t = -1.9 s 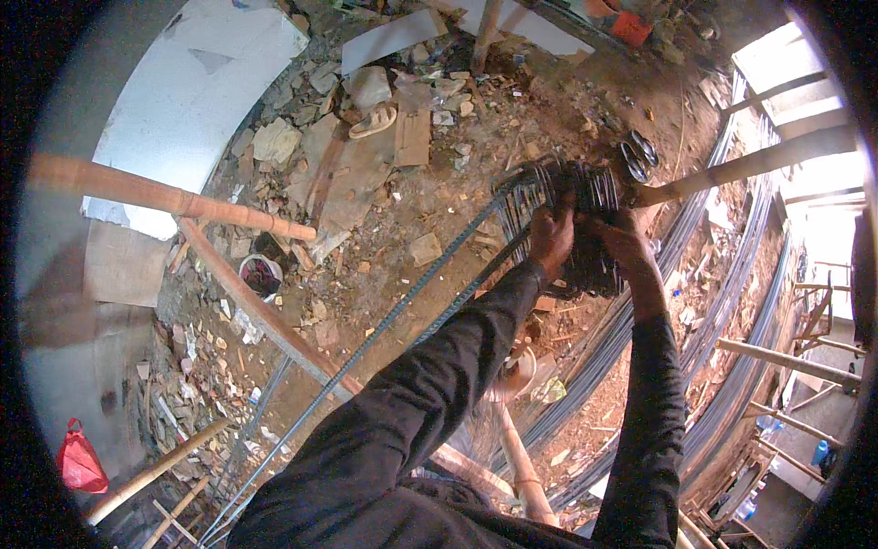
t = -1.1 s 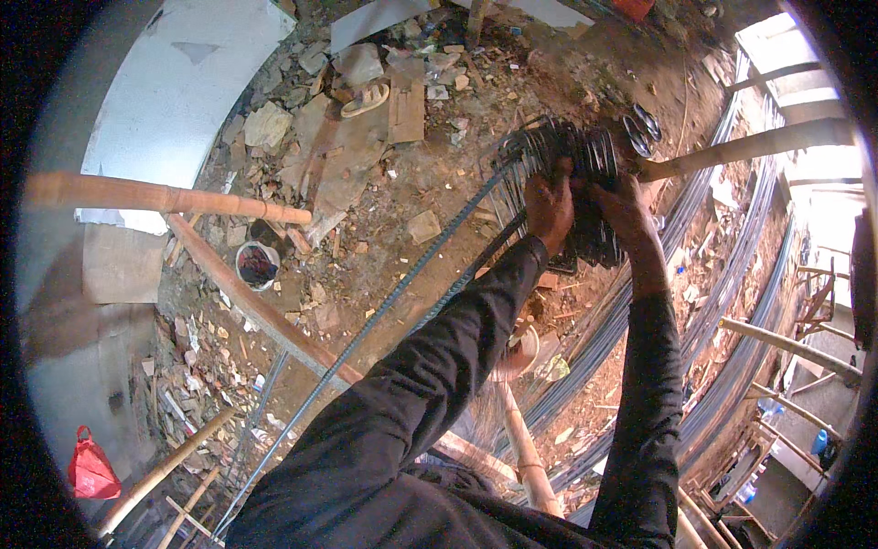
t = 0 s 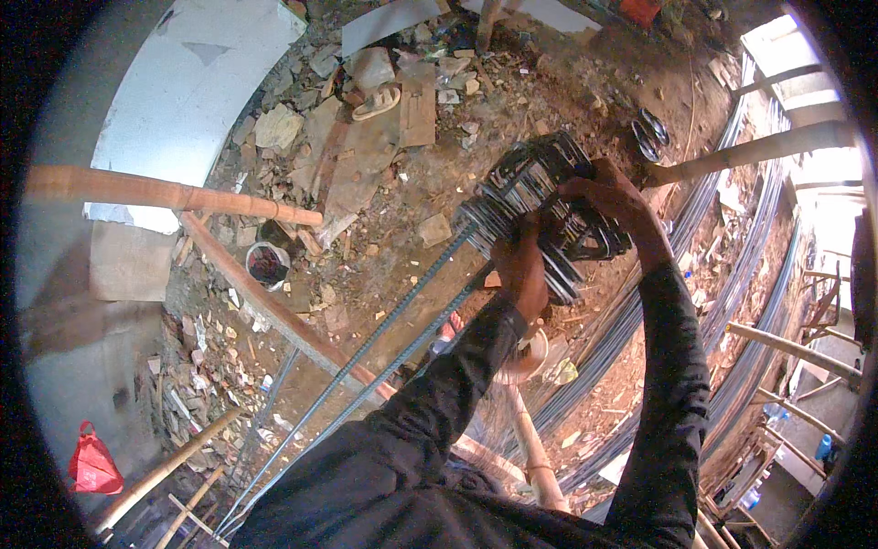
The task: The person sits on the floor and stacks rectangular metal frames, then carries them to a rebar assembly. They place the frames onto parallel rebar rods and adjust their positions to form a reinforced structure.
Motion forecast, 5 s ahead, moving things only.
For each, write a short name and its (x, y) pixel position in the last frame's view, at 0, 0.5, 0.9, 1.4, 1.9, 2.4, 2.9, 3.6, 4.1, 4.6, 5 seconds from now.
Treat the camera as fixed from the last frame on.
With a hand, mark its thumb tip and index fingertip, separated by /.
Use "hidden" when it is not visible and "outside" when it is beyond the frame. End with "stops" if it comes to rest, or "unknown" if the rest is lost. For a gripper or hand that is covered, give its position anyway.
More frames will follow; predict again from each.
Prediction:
bundle of rectangular steel stirrups: (546, 213) (549, 200) (543, 211) (549, 206) (512, 249) (462, 304) (412, 358) (400, 360) stops
rectangular steel stirrup: hidden hidden hidden hidden hidden hidden hidden hidden (420, 336) (429, 337) (446, 320)
left hand: (532, 217)/(536, 219) (495, 260)/(505, 260) (489, 272)/(496, 274) (488, 275)/(500, 275) (486, 274)/(497, 272) (455, 320)/(464, 314) (401, 365)/(404, 350) (391, 362)/(402, 351) (400, 364)/(407, 350) (408, 360)/(412, 345) (406, 363)/(404, 347)
right hand: (569, 181)/(576, 178) (564, 181)/(568, 181) (555, 185)/(557, 181) (570, 174)/(567, 166) (518, 227)/(534, 220) (473, 288)/(492, 287) (413, 359)/(437, 337) (405, 367)/(417, 337) (415, 353)/(424, 331) (436, 348)/(436, 332) (463, 312)/(457, 295)

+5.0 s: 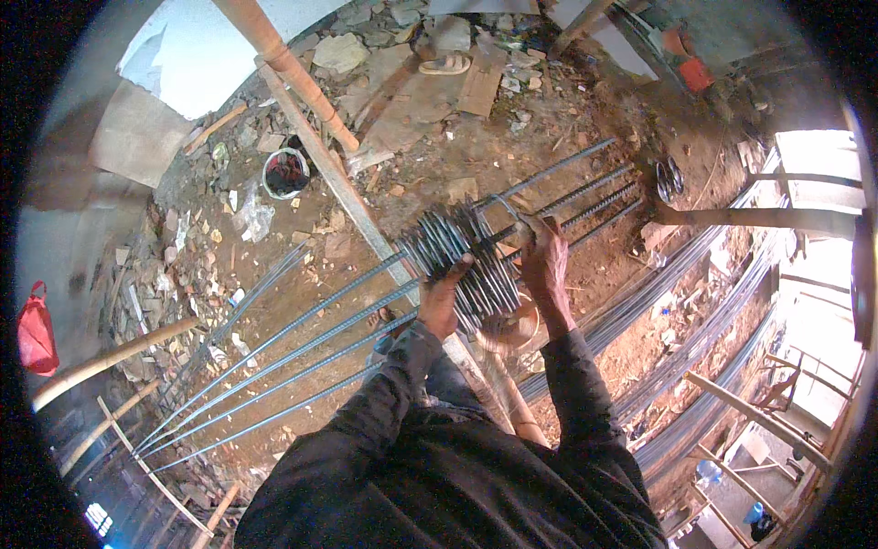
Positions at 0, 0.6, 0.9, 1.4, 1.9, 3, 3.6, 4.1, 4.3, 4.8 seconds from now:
rectangular steel stirrup: (513, 233) (535, 224) (535, 224) (535, 224) (530, 220) (523, 230) stops
rectangular steel stirrup: hidden hidden hidden (527, 222) (502, 226) stops
left hand: (466, 262)/(461, 251) (456, 256)/(464, 257) (449, 259)/(462, 257) (449, 263)/(451, 256) (452, 256)/(456, 256) (407, 257)/(448, 245) (415, 269)/(454, 259) (442, 281)/(474, 269) (447, 278)/(457, 271) (456, 268)/(459, 260)
right hand: (529, 231)/(526, 216) (469, 253)/(487, 244) (476, 253)/(481, 256) (552, 224)/(560, 207) (556, 233)/(557, 226) (448, 287)/(482, 248) (473, 273)/(476, 270) (504, 286)/(503, 279) (475, 295)/(473, 274) (457, 283)/(454, 244)

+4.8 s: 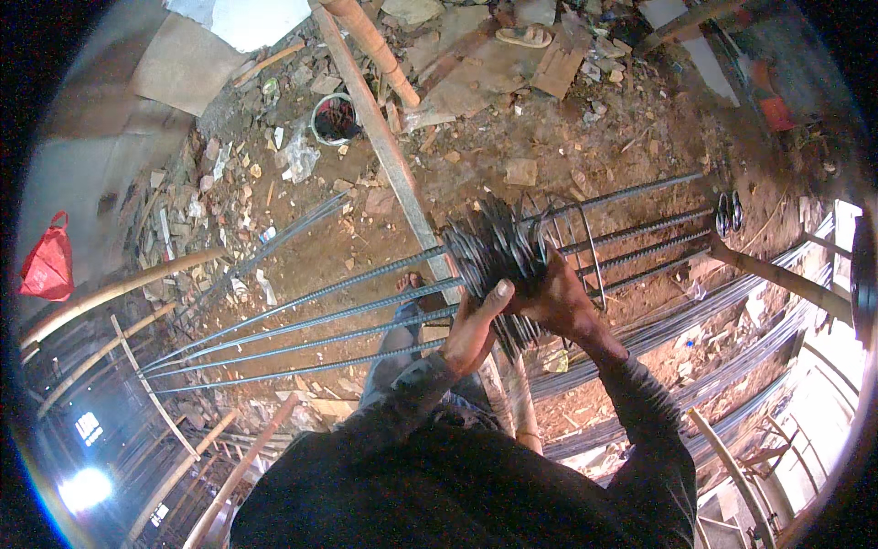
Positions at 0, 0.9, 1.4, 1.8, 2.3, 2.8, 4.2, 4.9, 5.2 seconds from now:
left hand: (504, 283)/(507, 267) (510, 270)/(514, 257) (506, 261)/(506, 248) (483, 245)/(510, 253) (460, 249)/(503, 243) (453, 249)/(502, 249) (434, 251)/(504, 254) (439, 264)/(498, 249) (463, 274)/(504, 266)
right hand: (500, 298)/(506, 251) (538, 270)/(539, 255) (596, 239)/(602, 225) (513, 270)/(555, 232) (495, 294)/(535, 248) (489, 288)/(534, 232) (501, 296)/(493, 273) (497, 291)/(495, 271) (504, 285)/(496, 265)

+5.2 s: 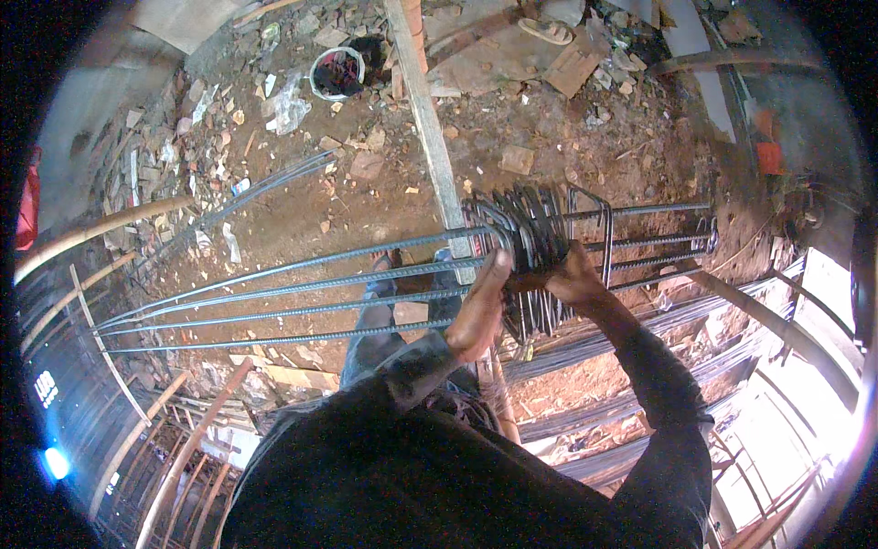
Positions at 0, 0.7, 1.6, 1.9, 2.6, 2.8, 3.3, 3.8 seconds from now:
bundle of rectangular steel stirrups: (521, 257) (553, 262) (562, 261) (564, 269) (561, 290) (551, 297) (524, 315) (417, 323)
long ribbed rebar rod: (302, 264) (306, 264) (316, 264) (306, 277) (256, 313) (253, 311) (226, 324) (251, 309)
long ribbed rebar rod: (306, 287) (313, 290) (325, 294) (316, 303) (277, 334) (274, 333) (251, 348) (267, 333)
long ribbed rebar rod: (309, 310) (314, 314) (326, 322) (319, 330) (288, 358) (287, 358) (270, 371) (282, 354)
long ribbed rebar rod: (311, 338) (316, 339) (327, 337) (320, 344) (292, 374) (290, 373) (274, 388) (284, 370)
left hand: (492, 256)/(524, 252) (339, 271)/(350, 257) (378, 270)/(365, 245) (369, 277)/(361, 250) (273, 302)/(296, 259) (274, 302)/(298, 256) (259, 310)/(286, 261) (277, 300)/(304, 256)
right hand: (525, 272)/(515, 250) (540, 281)/(547, 242) (542, 284)/(556, 235) (553, 298)/(563, 249) (556, 325)/(562, 285) (536, 333)/(539, 291) (514, 391)/(515, 326) (378, 369)/(385, 320)

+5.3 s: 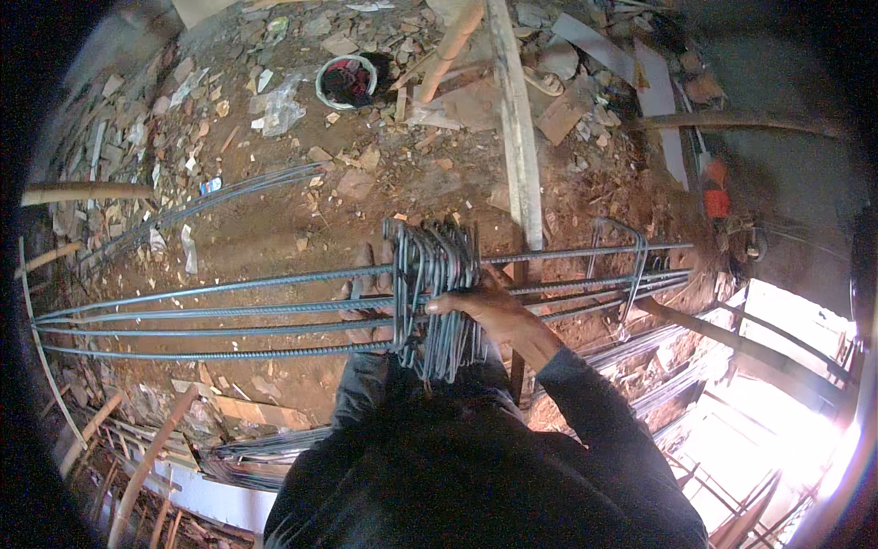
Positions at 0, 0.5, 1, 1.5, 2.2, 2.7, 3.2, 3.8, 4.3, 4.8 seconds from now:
long ribbed rebar rod: (316, 276) (315, 276) (301, 277) (309, 274) (313, 266) (323, 273) (335, 276) (342, 285) (333, 293) (269, 330)
long ribbed rebar rod: (316, 307) (304, 328) (278, 333) (297, 323) (268, 367) stops
long ribbed rebar rod: (316, 328) (305, 350) (276, 356) (298, 345) (273, 399) stops
long ribbed rebar rod: (316, 351) (328, 344) (317, 343) (318, 342) (312, 339) (174, 364) (463, 288) (458, 294) (455, 316) (218, 355)
left hand: (335, 278)/(363, 244) (338, 277)/(365, 245) (346, 274)/(371, 256) (329, 307)/(339, 297) (342, 344)/(333, 354) (495, 249)/(489, 217) (493, 249)/(476, 238) (495, 247)/(479, 190) (486, 246)/(465, 190) (422, 196)/(407, 164)
right hand: (433, 307)/(431, 302) (449, 293)/(478, 267) (392, 341)/(417, 327) (365, 266)/(389, 260) (559, 316)/(553, 316) (534, 295)/(523, 297) (528, 291)/(514, 298) (528, 299)/(517, 309) (528, 314)/(522, 318) (529, 314)/(523, 315)

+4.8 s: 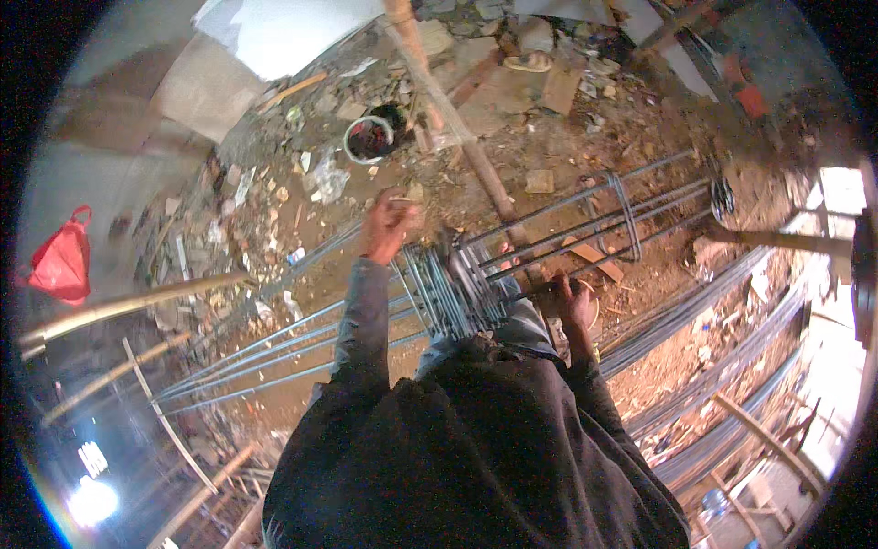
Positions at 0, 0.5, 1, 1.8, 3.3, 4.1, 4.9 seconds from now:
bundle of rectangular steel stirrups: (456, 288) (456, 288) (456, 288) (456, 288) (461, 284) (465, 277) (494, 265)
rectangular steel stirrup: hidden hidden (427, 289) (323, 330) stops
rectangular steel stirrup: hidden hidden hidden hidden (432, 295) (372, 321) (372, 321)
small bunch of steel stirrups: hidden hidden hidden hidden hidden (451, 278) (405, 297)
long ribbed rebar rod: (322, 368) (374, 351) (378, 347) (396, 335) stops
left hand: (417, 216)/(405, 198) (404, 309)/(399, 314) (431, 307)/(416, 297) (374, 309)/(360, 306) (428, 293)/(421, 290) (464, 284)/(451, 281) (418, 304)/(399, 301)
right hand: (560, 277)/(561, 280) (567, 276)/(582, 268) (567, 269)/(578, 265) (541, 278)/(558, 267) (489, 290)/(495, 274) (476, 291)/(492, 269) (498, 277)/(515, 257)

